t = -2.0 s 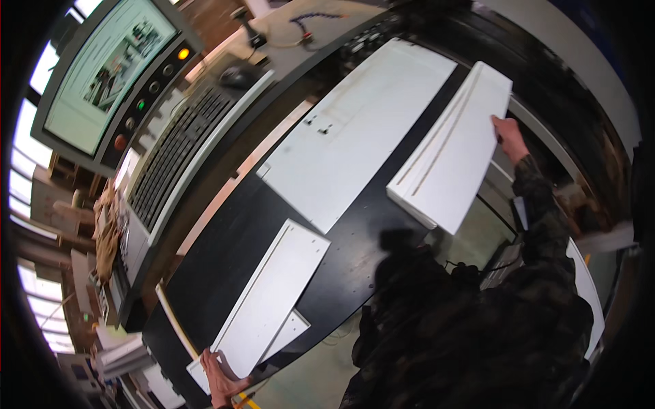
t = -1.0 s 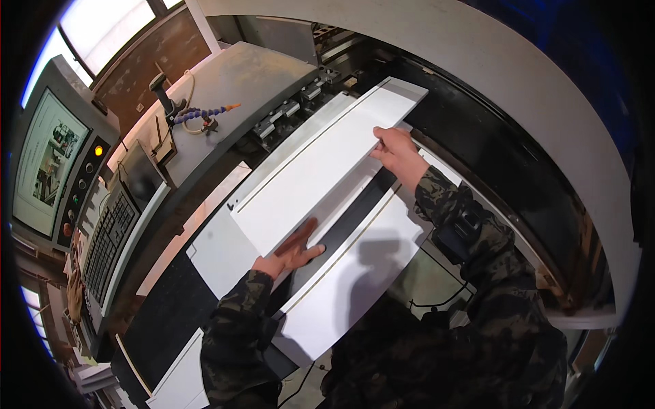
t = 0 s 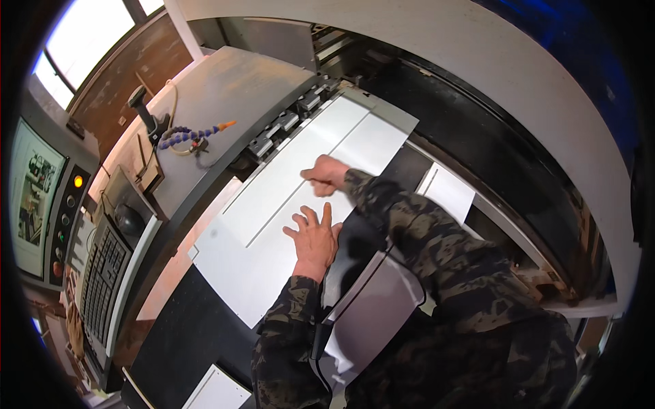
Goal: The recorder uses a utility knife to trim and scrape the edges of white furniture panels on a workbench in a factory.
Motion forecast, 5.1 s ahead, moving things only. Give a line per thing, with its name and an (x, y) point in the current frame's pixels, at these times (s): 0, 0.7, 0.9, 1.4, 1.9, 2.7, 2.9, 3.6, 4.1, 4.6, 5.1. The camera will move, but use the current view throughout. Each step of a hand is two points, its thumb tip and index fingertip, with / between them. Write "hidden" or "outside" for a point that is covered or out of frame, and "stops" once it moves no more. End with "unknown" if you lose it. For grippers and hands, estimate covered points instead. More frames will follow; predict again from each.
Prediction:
white grooved panel: (292, 170) (302, 160) (292, 162) (293, 153) (288, 330) (288, 330) hidden hidden hidden hidden hidden
white grooved panel with drilled holes: (218, 392) (218, 392) (218, 392) (218, 392) (218, 392) outside outside outside outside outside (204, 405)
white grooved panel with drilled holes: outside outside outside outside outside outside (184, 408) outside outside hidden hidden
left hand: (334, 227)/(324, 204) (338, 226)/(330, 202) (335, 228)/(322, 207) (247, 368)/(238, 361) outside outside outside outside outside stops
right hand: (304, 172)/(320, 177) (318, 153)/(325, 163) (314, 156)/(321, 165) (317, 135)/(324, 144) (183, 267)/(202, 263) (215, 388)/(222, 369) (216, 386)/(222, 371) outside outside outside outside

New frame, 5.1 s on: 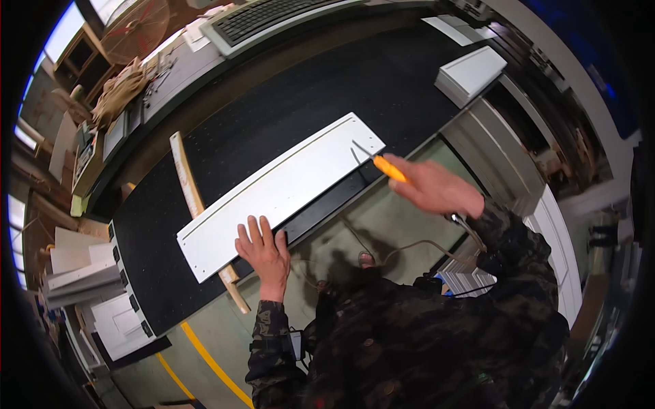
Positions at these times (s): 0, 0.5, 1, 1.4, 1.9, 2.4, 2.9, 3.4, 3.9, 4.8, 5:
orange air blow gun: (388, 168) (420, 166) (379, 210) (347, 241) (247, 283) (316, 213) (481, 151) (420, 163) (364, 170) (238, 288) (237, 291)
left hand: (279, 233)/(262, 216) (277, 232)/(261, 216) (277, 231)/(261, 216) (282, 233)/(267, 216) (285, 231)/(266, 215) (270, 237)/(258, 219) (273, 233)/(260, 218) (271, 231)/(261, 217) (271, 233)/(260, 222) (257, 300)/(253, 295) (302, 271)/(297, 263)
right hand: (394, 183)/(386, 157) (423, 181)/(416, 167) (387, 230)/(369, 201) (360, 257)/(334, 231) (263, 295)/(241, 272) (322, 232)/(314, 215) (475, 158)/(472, 157) (423, 172)/(418, 172) (360, 181)/(348, 183) (359, 202)/(357, 202) (436, 173)/(431, 180)

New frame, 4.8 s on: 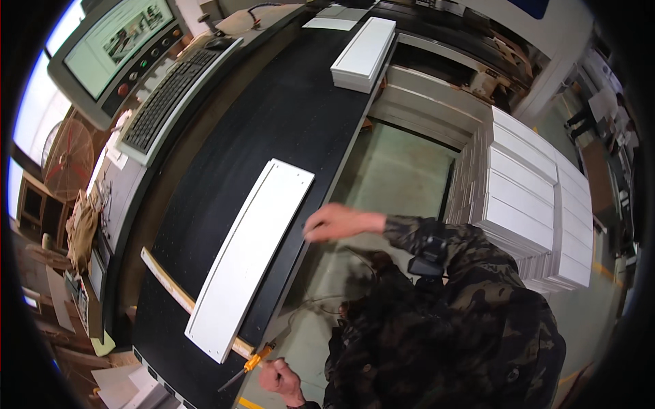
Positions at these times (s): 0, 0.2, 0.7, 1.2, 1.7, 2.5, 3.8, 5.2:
white grooved panel: (365, 46) (365, 46) (365, 46) (365, 46) (365, 46) (359, 54) (365, 62) (365, 60)
left hand: (277, 361)/(273, 358) (298, 319)/(291, 315) (332, 168)/(323, 160) (333, 158)/(317, 148) (332, 156)/(318, 152) (326, 165)/(317, 166) (336, 160)/(326, 157) (335, 161)/(326, 158)
right hand: (308, 239)/(309, 239) (367, 170)/(368, 178) (432, 128)/(431, 135) (444, 103)/(441, 110) (386, 53)/(392, 59) (364, 47)/(380, 51) (370, 49)/(375, 51) (371, 48)/(375, 47)

